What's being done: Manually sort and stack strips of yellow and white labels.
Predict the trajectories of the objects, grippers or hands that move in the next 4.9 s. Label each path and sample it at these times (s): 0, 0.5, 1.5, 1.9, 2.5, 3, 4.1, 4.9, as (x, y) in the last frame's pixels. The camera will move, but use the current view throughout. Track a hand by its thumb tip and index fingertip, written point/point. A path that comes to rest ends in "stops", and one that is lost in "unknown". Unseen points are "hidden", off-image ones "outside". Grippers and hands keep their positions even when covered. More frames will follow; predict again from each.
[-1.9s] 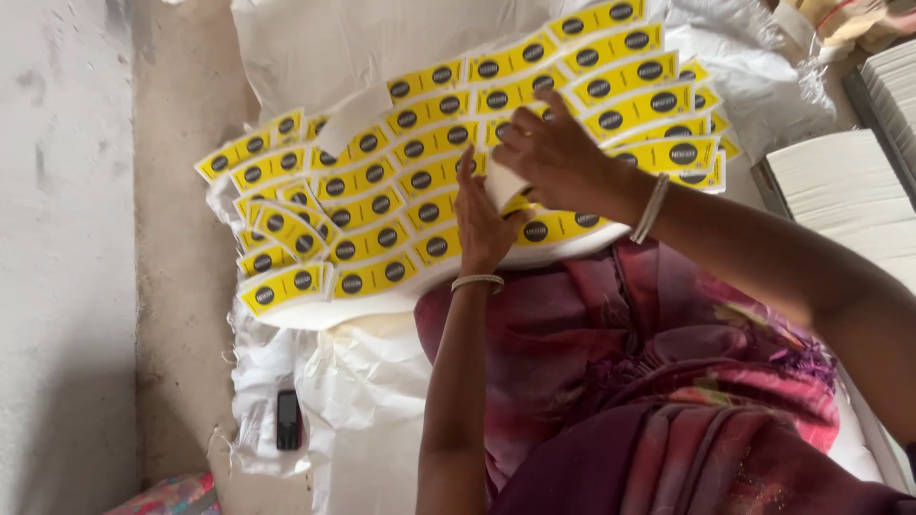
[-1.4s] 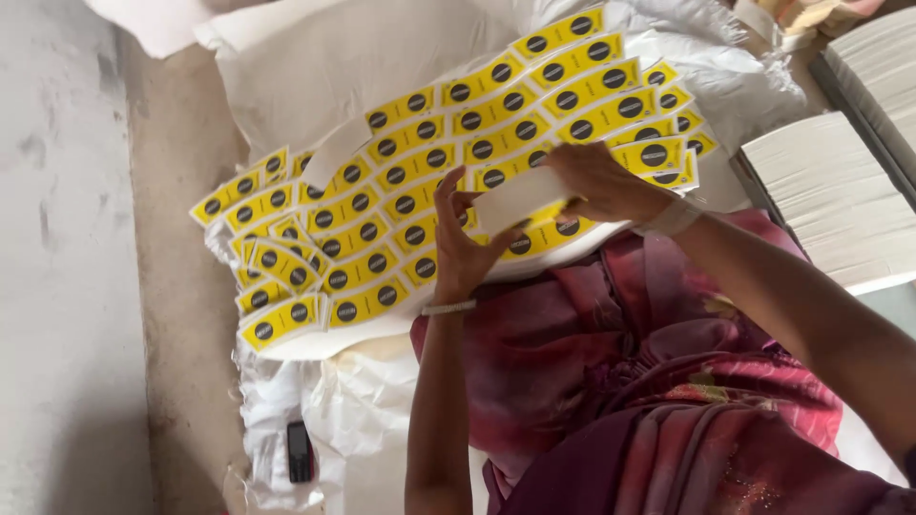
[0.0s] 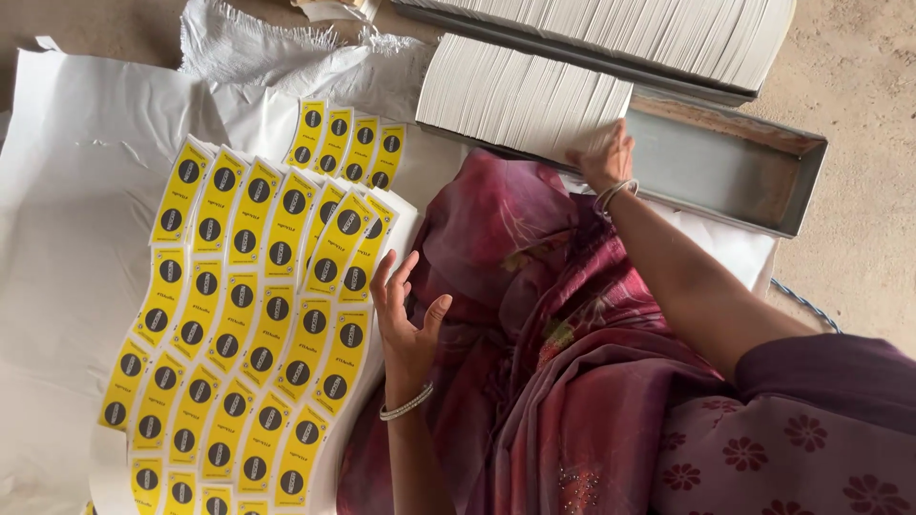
stack of yellow and white labels: (348, 145) (348, 145) (348, 145) (348, 145) (299, 175) (318, 177) (331, 172) (337, 168)
left hand: (449, 292)/(412, 254) (449, 293)/(408, 257) (431, 317)/(411, 270) (210, 233)/(195, 208) (224, 235)/(207, 213) (233, 239)/(219, 221) stops
right hand: (563, 158)/(626, 119) (549, 159)/(617, 92) (605, 113)/(660, 108) (346, 136)/(340, 125) (308, 158)/(278, 134) (342, 176)/(275, 152) (330, 190)/(276, 184) (324, 134)/(306, 102)

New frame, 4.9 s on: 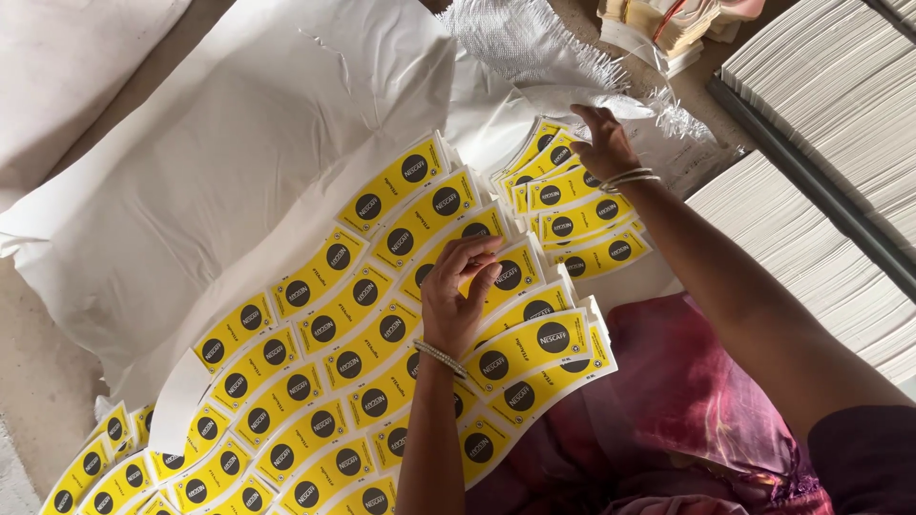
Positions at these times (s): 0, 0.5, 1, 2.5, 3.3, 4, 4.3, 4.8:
stack of yellow and white labels: (572, 205) (580, 219) (587, 221) (664, 298) outside outside outside outside
left hand: (500, 262)/(498, 237) (501, 262)/(500, 238) (503, 263)/(501, 239) (567, 359)/(574, 283) outside/(503, 513) outside outside outside
right hand: (565, 150)/(570, 109) (574, 206)/(516, 153) (587, 208)/(565, 161) (724, 321)/(710, 278) outside/(596, 512) outside outside outside

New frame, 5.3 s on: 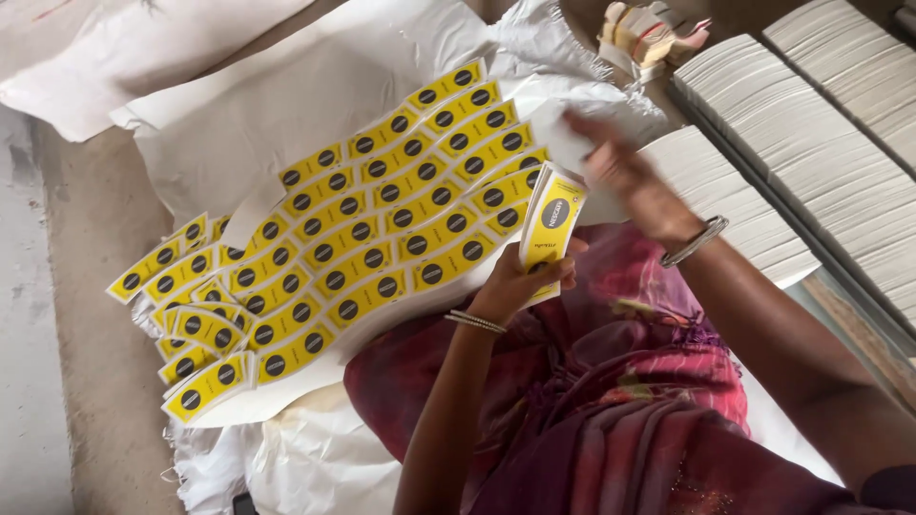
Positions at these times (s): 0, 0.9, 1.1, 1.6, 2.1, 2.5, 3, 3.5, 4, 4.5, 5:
stack of yellow and white labels: (550, 232) (430, 223) (455, 200) (741, 242) (770, 287) (782, 279) (786, 269) (782, 269) hidden hidden hidden
left hand: (567, 259)/(577, 247) (399, 230)/(369, 213) (441, 211)/(389, 180) (598, 220)/(583, 179) (570, 243)/(567, 231) (564, 241)/(558, 231) (559, 242)/(553, 232) (552, 245)/(545, 237) (553, 250)/(546, 244) (569, 317)/(573, 293) (555, 356)/(561, 348)
right hand: (593, 176)/(564, 130) (463, 215)/(456, 203) (477, 205)/(470, 187) (741, 245)/(740, 249) (775, 291)/(769, 291) (720, 292)/(769, 285) (710, 273)/(779, 277) (747, 258)/(799, 244) (808, 268)/(837, 287) (742, 280)/(795, 273) (730, 284)/(804, 268)

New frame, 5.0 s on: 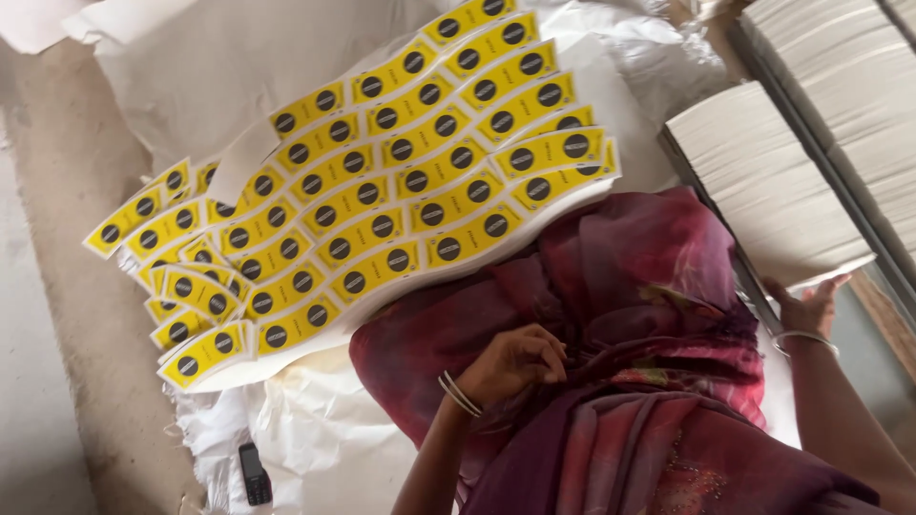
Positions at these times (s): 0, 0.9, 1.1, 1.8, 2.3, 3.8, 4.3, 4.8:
single yellow and white label: hidden (582, 127) (560, 174) (556, 175) (549, 181) hidden hidden hidden
stack of yellow and white labels: hidden hidden hidden hidden hidden (558, 190) (543, 224) (568, 185)
left hand: (551, 380)/(558, 374) (499, 194)/(469, 147) (483, 191)/(473, 148) (514, 199)/(507, 174) (537, 244)/(513, 173) (580, 140)/(598, 114) (573, 148)/(591, 124) (548, 250)/(497, 165)
right hand: (753, 284)/(839, 270) (610, 99)/(620, 102) (580, 144)/(583, 132) (584, 168)/(618, 123) (583, 169)/(606, 132) (587, 162)/(601, 149) (552, 219)/(571, 196) (579, 196)/(577, 165)

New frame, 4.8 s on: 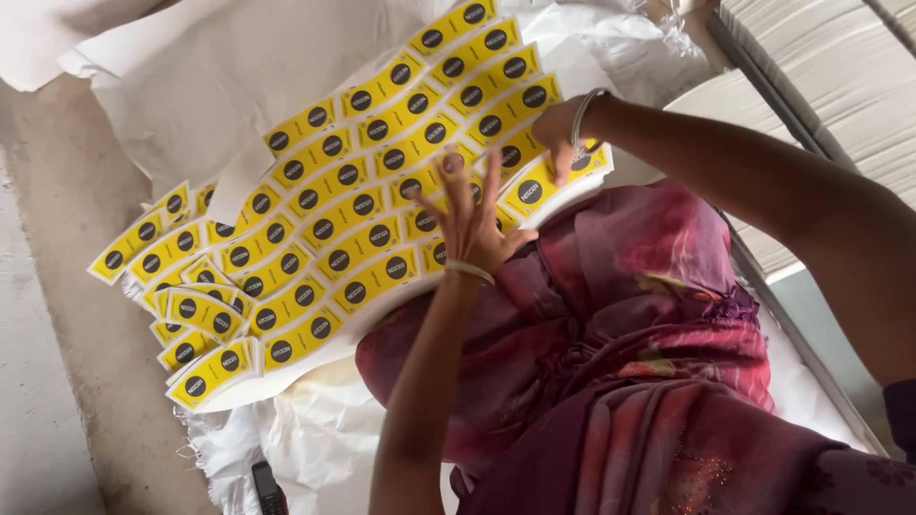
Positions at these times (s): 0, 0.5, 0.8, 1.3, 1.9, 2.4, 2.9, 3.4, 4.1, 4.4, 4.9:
stack of yellow and white labels: (555, 175) (550, 188) (556, 204) (580, 256) (604, 200) (435, 202) (422, 190) (589, 224) (819, 289) (817, 280) (827, 285)
left hand: (542, 236)/(486, 157) (532, 233)/(485, 169) (528, 235)/(484, 169) (533, 233)/(492, 164) (528, 229)/(475, 157) (376, 223)/(388, 200) (384, 234)/(331, 212) (578, 228)/(519, 144) (686, 299)/(681, 237) (669, 295)/(658, 241) (658, 301)/(649, 251)
right hand: (567, 184)/(562, 156) (548, 202)/(551, 167) (554, 217)/(568, 190) (570, 263)/(587, 235) (599, 209)/(600, 200) (454, 202)/(437, 178) (438, 180)/(422, 173) (609, 242)/(611, 195) (817, 277)/(822, 292) (741, 284)/(814, 284) (749, 274)/(853, 284)

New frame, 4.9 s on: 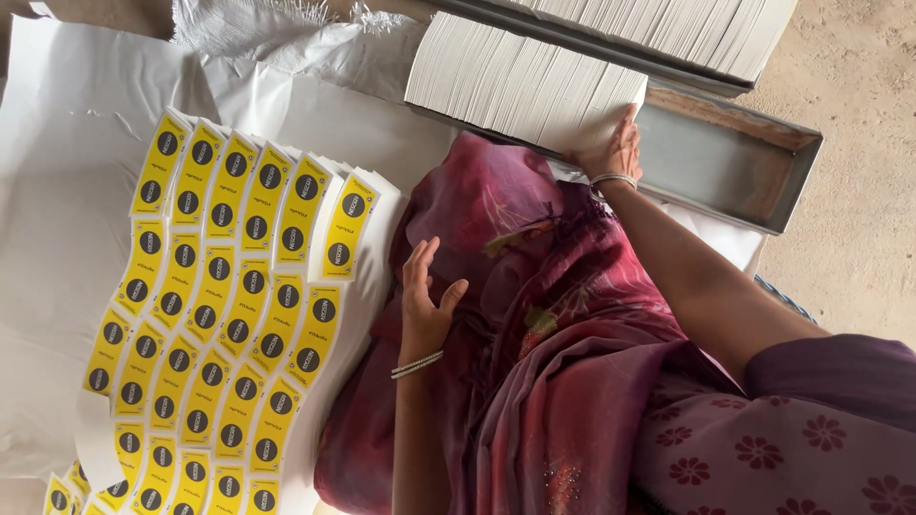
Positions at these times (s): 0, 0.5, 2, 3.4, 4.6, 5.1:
stack of yellow and white labels: hidden hidden (325, 229) (259, 354) (359, 270) (352, 231)
left hand: (467, 280)/(434, 239) (459, 289)/(426, 252) (289, 161)/(285, 158) (240, 338)/(261, 303) (289, 203)/(280, 193) (286, 208)/(271, 195)
right hand: (563, 156)/(643, 102) (609, 79)/(659, 80) (317, 199)/(329, 173) (321, 193)/(335, 162) (374, 273)/(368, 250) (360, 223)/(364, 203)

